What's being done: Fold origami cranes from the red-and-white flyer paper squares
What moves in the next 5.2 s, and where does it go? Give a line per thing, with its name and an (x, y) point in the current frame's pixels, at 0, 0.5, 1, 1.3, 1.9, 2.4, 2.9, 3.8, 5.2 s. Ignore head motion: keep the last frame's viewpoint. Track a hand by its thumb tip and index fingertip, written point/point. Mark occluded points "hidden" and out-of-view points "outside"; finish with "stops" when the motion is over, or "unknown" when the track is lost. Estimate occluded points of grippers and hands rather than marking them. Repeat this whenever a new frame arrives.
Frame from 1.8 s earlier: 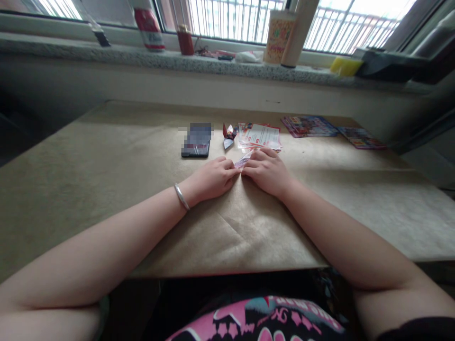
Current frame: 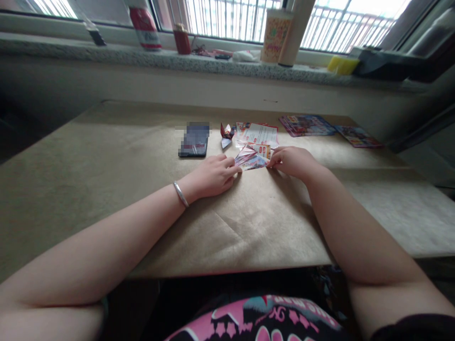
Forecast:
left hand: (235, 177)/(241, 172) (219, 175)/(226, 179) (215, 174)/(222, 179) (215, 175)/(222, 179) (217, 177)/(223, 179) (223, 176)/(230, 176) (229, 178)/(236, 174) (219, 174)/(229, 177) (216, 174)/(220, 181)
right hand: (275, 165)/(268, 168) (275, 165)/(268, 168) (277, 165)/(271, 168) (278, 163)/(272, 168) (243, 174)/(234, 174) (245, 174)/(232, 174) (252, 171)/(239, 173) (268, 165)/(260, 171) (265, 159)/(266, 161)

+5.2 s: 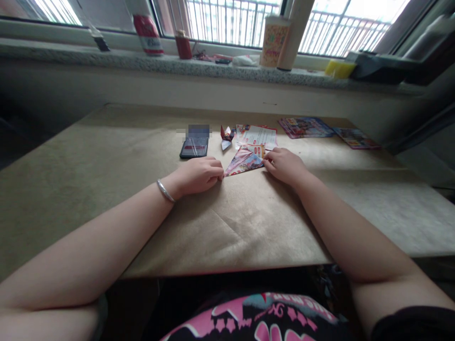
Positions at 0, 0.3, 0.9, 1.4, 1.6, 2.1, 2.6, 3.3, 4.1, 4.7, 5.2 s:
partly folded red-and-white flyer paper square: (247, 159) (244, 162) (240, 169) (240, 173) (240, 174) (239, 175) (238, 175) (241, 170) (241, 167) (241, 162) (240, 156)
left hand: (216, 175)/(220, 182) (224, 178)/(226, 186) (231, 179)/(235, 165) (233, 184)/(232, 170) (232, 183)/(237, 160) (231, 179)/(232, 152) (223, 164)/(232, 153) (222, 174)/(225, 171) (225, 174)/(227, 167) (222, 167)/(215, 169) (219, 165)/(213, 168)
right hand: (264, 161)/(265, 163) (257, 164)/(257, 161) (251, 168)/(247, 163) (250, 172)/(254, 172) (249, 179)/(247, 168) (249, 180)/(244, 169) (251, 175)/(246, 169) (263, 176)/(255, 176) (267, 171)/(257, 172) (262, 169)/(259, 171) (260, 164)/(264, 169)

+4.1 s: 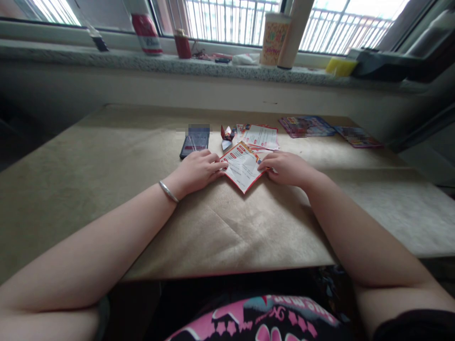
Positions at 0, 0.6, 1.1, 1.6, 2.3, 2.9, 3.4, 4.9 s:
partly folded red-and-white flyer paper square: (242, 167) (242, 163) (241, 156) (240, 158) (240, 162) (239, 154) (238, 161) (237, 158)
left hand: (226, 174)/(228, 167) (223, 167)/(216, 169) (220, 166)/(214, 168) (222, 164)/(217, 168) (226, 167)/(223, 159) (220, 165)/(219, 146) (229, 179)/(237, 174) (228, 167)/(225, 170)
right hand: (269, 171)/(258, 172) (263, 169)/(260, 171) (261, 164)/(265, 169) (257, 165)/(257, 169) (249, 169)/(261, 166) (261, 164)/(265, 165) (253, 179)/(257, 177) (249, 177)/(243, 174)

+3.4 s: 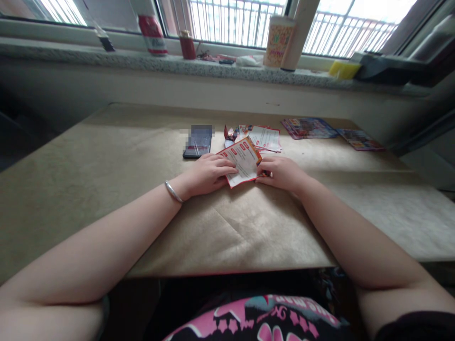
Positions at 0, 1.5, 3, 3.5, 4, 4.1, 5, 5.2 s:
left hand: (231, 179)/(239, 175) (230, 167)/(227, 170) (233, 175)/(234, 172) (233, 174)/(234, 172) (234, 174)/(232, 172) (234, 173)/(232, 172) (233, 173)/(236, 171) (233, 173)/(236, 171)
right hand: (256, 180)/(259, 178) (251, 177)/(246, 175) (252, 172)/(248, 174) (254, 172)/(249, 173) (254, 172)/(250, 174) (254, 172)/(250, 174) (252, 172)/(246, 172) (251, 173)/(246, 173)

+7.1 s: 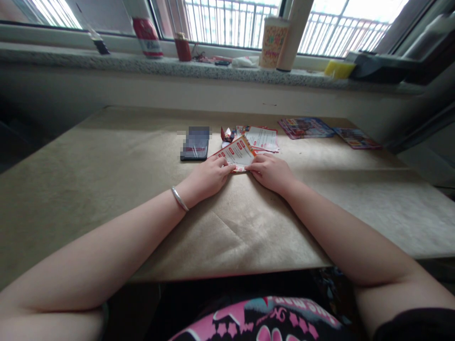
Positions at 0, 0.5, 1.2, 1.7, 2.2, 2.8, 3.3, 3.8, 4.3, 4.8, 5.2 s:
left hand: (231, 173)/(237, 170) (232, 173)/(234, 170) (237, 181)/(241, 169) (240, 183)/(241, 169) (239, 184)/(241, 169) (239, 183)/(241, 170) (239, 183)/(241, 170) (239, 183)/(241, 170) (240, 184)/(247, 169) (240, 184)/(247, 170) (236, 182)/(243, 171)
right hand: (251, 170)/(246, 171) (252, 168)/(246, 170) (258, 167)/(253, 169) (254, 171)/(251, 172) (261, 171)/(256, 172) (270, 171)/(265, 172) (275, 172)/(270, 173) (267, 164)/(261, 165) (254, 172)/(249, 172) (253, 173)/(250, 175) (253, 172)/(252, 176)

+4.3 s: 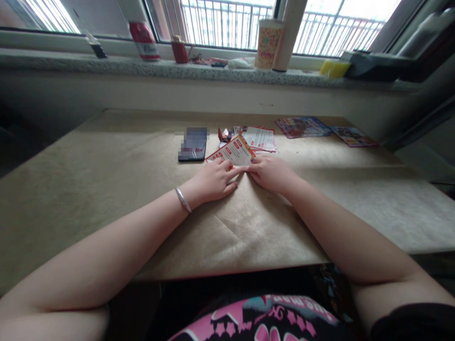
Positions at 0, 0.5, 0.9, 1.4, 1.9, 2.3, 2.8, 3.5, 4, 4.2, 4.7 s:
left hand: (238, 183)/(244, 169) (237, 184)/(245, 170) (233, 182)/(241, 171) (230, 183)/(237, 173) (221, 175)/(232, 177) (210, 175)/(222, 179) (228, 179)/(237, 175) (228, 178)/(236, 175) (221, 178)/(230, 178) (220, 176)/(226, 179) (213, 175)/(218, 181)
right hand: (251, 171)/(247, 172) (250, 173)/(248, 175) (250, 172)/(250, 176) (251, 172)/(250, 176) (251, 172)/(250, 175) (252, 172)/(250, 176) (250, 172)/(248, 174) (245, 174)/(240, 175) (254, 172)/(248, 174) (258, 171)/(253, 175) (265, 170)/(260, 174)

